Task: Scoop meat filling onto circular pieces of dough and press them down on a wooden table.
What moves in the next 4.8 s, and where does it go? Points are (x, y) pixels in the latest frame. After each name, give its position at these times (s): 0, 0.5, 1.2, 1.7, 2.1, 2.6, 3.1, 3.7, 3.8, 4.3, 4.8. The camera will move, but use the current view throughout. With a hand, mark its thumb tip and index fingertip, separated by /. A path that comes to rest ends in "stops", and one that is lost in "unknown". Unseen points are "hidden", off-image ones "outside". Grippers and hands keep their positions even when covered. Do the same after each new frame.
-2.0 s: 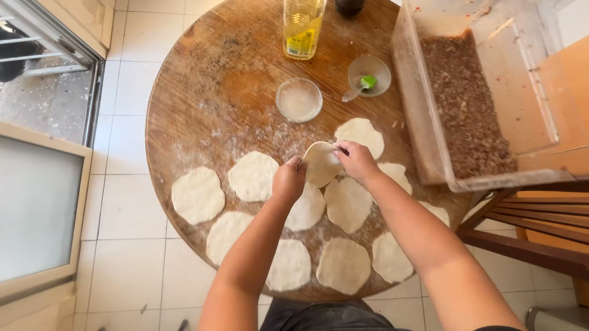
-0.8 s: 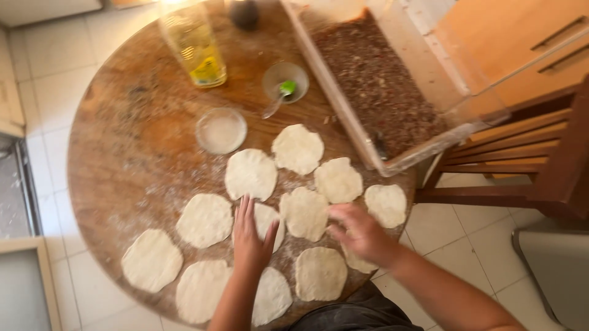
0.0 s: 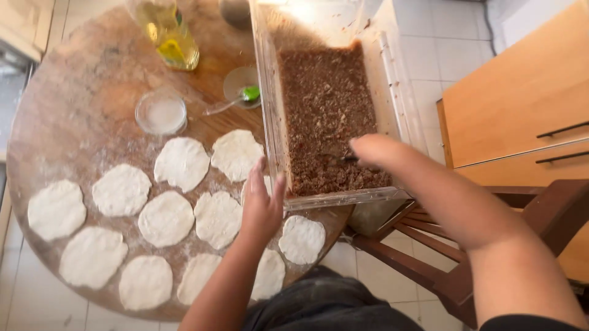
black-handled metal spoon: (351, 157) (346, 90) (342, 168) (341, 168) (340, 168) (347, 162) (322, 169) (320, 184) (319, 179) (316, 192) (325, 196)
left hand: (281, 174)/(264, 158) (278, 174)/(277, 165) (272, 178)/(276, 166) (273, 177)/(273, 168) (275, 179)/(275, 167) (276, 178)/(278, 168) (276, 177)/(277, 167) (275, 179)/(276, 168) (276, 180)/(276, 169) (275, 182)/(277, 172) (277, 184)/(279, 174)
right hand: (365, 164)/(363, 151) (362, 93)/(362, 93) (351, 168)/(358, 172) (382, 169)/(384, 172) (347, 167)/(353, 168) (358, 170)/(365, 167) (334, 167)/(332, 164) (335, 180)/(330, 180) (332, 176)/(328, 176) (333, 191)/(327, 188) (340, 192)/(330, 192)

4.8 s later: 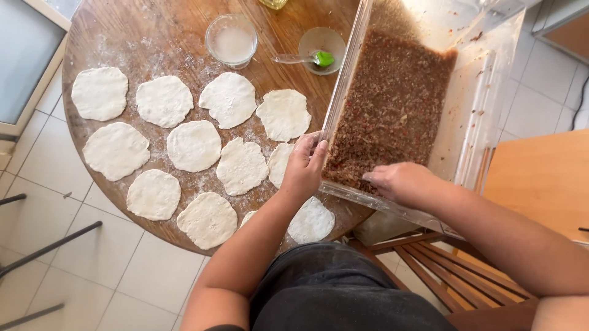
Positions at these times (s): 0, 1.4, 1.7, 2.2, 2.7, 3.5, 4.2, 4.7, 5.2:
black-handled metal spoon: (361, 178) (320, 239) (282, 240) (278, 243) (298, 246) (388, 162) (362, 159) (360, 167) (384, 170)
scoop of meat filling: hidden (303, 221) (269, 232) (270, 234) (261, 234) hidden hidden hidden hidden
left hand: (326, 145)/(329, 138) (249, 209)/(248, 200) (262, 247)/(263, 224) (267, 235)/(268, 229) (255, 248)/(257, 224) (317, 207)/(314, 189) (368, 188)/(363, 146) (365, 190)/(358, 151) (360, 197)/(355, 149)
right hand: (377, 181)/(366, 177) (332, 253)/(325, 239) (287, 249)/(284, 243) (283, 251)/(285, 247) (303, 260)/(303, 249) (396, 180)/(396, 169) (372, 161)/(374, 163) (372, 170)/(366, 169) (394, 171)/(388, 170)

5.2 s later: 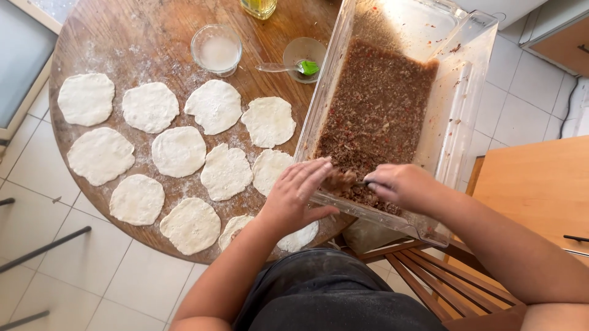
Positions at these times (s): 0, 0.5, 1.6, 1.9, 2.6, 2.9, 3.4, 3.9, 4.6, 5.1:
black-handled metal spoon: (364, 183) (323, 198) (219, 237) (217, 235) (361, 156) (349, 171) (337, 184) (335, 186) (349, 194) (337, 186)
scoop of meat filling: (341, 179) (292, 192) (193, 233) (193, 227) (185, 230) stops
scoop of meat filling: hidden hidden hidden hidden hidden hidden hidden hidden (326, 194) (310, 170)
left hand: (338, 211)/(332, 164) (206, 210)/(194, 190) (200, 231)/(200, 222) (195, 238)/(190, 213) (265, 218)/(264, 201) (317, 191)/(322, 171) (319, 184)/(324, 157) (313, 184)/(325, 162) (329, 216)/(318, 170) (220, 198)/(205, 170)
right hand: (373, 184)/(368, 184) (339, 210)/(333, 197) (228, 244)/(234, 243) (225, 244)/(228, 240) (370, 176)/(369, 165) (357, 173)/(359, 173) (347, 184)/(343, 184) (347, 190)/(346, 187) (363, 197)/(356, 195) (349, 201)/(347, 190)

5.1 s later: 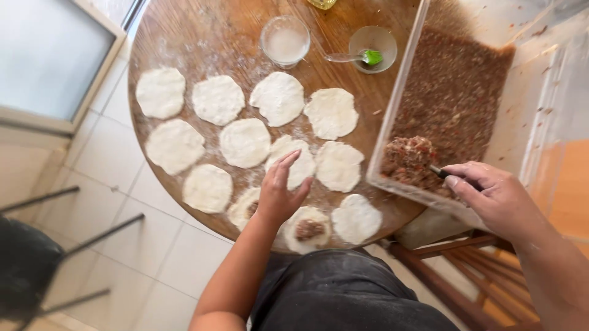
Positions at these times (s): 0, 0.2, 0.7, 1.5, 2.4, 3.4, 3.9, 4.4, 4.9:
black-handled metal spoon: (436, 170) (371, 185) (307, 182) (304, 180) (425, 176) (441, 166) (256, 188) (231, 194) (231, 191)
scoop of meat filling: (409, 153) (346, 166) (321, 165) (293, 164) (282, 163) stops
scoop of meat filling: hidden hidden hidden hidden hidden (415, 155) (230, 180) (214, 189) (209, 184)
left hand: (309, 180)/(298, 152) (273, 170)/(267, 152) (300, 178)/(305, 162) (282, 177)/(289, 149) (407, 170)/(428, 136) (411, 185)/(401, 136) (222, 194)/(197, 171) (216, 192)/(214, 182) (206, 195)/(202, 176)
right hand: (452, 185)/(446, 174) (385, 199)/(376, 188) (308, 189)/(310, 184) (307, 194)/(309, 190) (438, 180)/(430, 179) (461, 177)/(450, 170) (267, 193)/(263, 188) (238, 199)/(240, 198) (239, 198)/(241, 195)

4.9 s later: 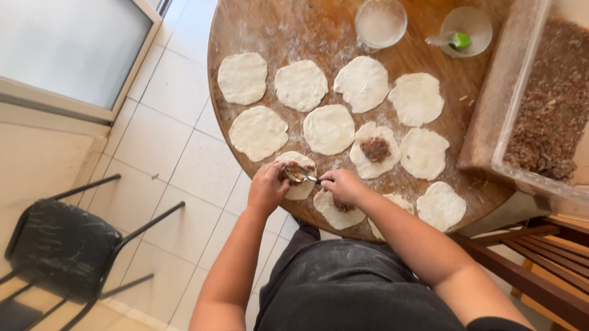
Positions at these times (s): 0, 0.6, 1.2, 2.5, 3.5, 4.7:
black-handled metal spoon: (313, 178) (504, 167) (493, 144) (530, 160) (393, 131) (341, 142)
scoop of meat filling: (292, 172) (286, 172) (280, 172) stops
scoop of meat filling: hidden hidden hidden (479, 161) (363, 117) (316, 137)
left hand: (286, 183)/(283, 164) (299, 173)/(299, 168) (518, 136)/(539, 111) (544, 189)/(533, 124) (333, 134)/(321, 115) (319, 153)/(315, 102)
right hand: (324, 185)/(321, 182) (520, 183)/(510, 169) (508, 147)/(500, 146) (550, 163)/(533, 159) (406, 144)/(396, 136) (351, 159)/(347, 147)

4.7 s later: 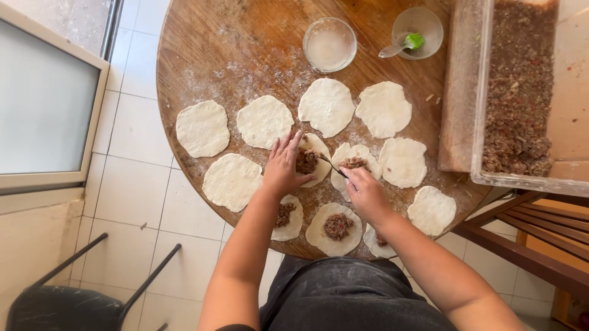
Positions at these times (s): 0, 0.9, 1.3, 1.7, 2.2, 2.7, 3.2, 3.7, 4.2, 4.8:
black-handled metal spoon: (333, 166) (558, 133) (509, 154) (532, 161) (548, 152) (509, 189) (410, 189) (405, 179) (406, 177) (411, 175)
scoop of meat filling: (306, 161) (284, 155) stops
scoop of meat filling: hidden hidden hidden (502, 160) (517, 146) (481, 168) (398, 167) (393, 160) stops
left hand: (313, 180)/(298, 131) (490, 174)/(496, 141) (551, 179)/(545, 123) (555, 178)/(540, 129) (537, 149)/(523, 109) (388, 184)/(379, 161) (387, 194)/(375, 168) (395, 173)/(380, 159) (395, 165)/(393, 143) (397, 171)/(383, 145)
right hand: (346, 182)/(340, 170) (567, 139)/(558, 133) (528, 159)/(527, 160) (549, 162)/(533, 165) (570, 156)/(550, 154) (528, 200)/(504, 192) (414, 200)/(412, 191) (406, 192)/(407, 176) (408, 194)/(409, 178) (413, 195)/(415, 177)

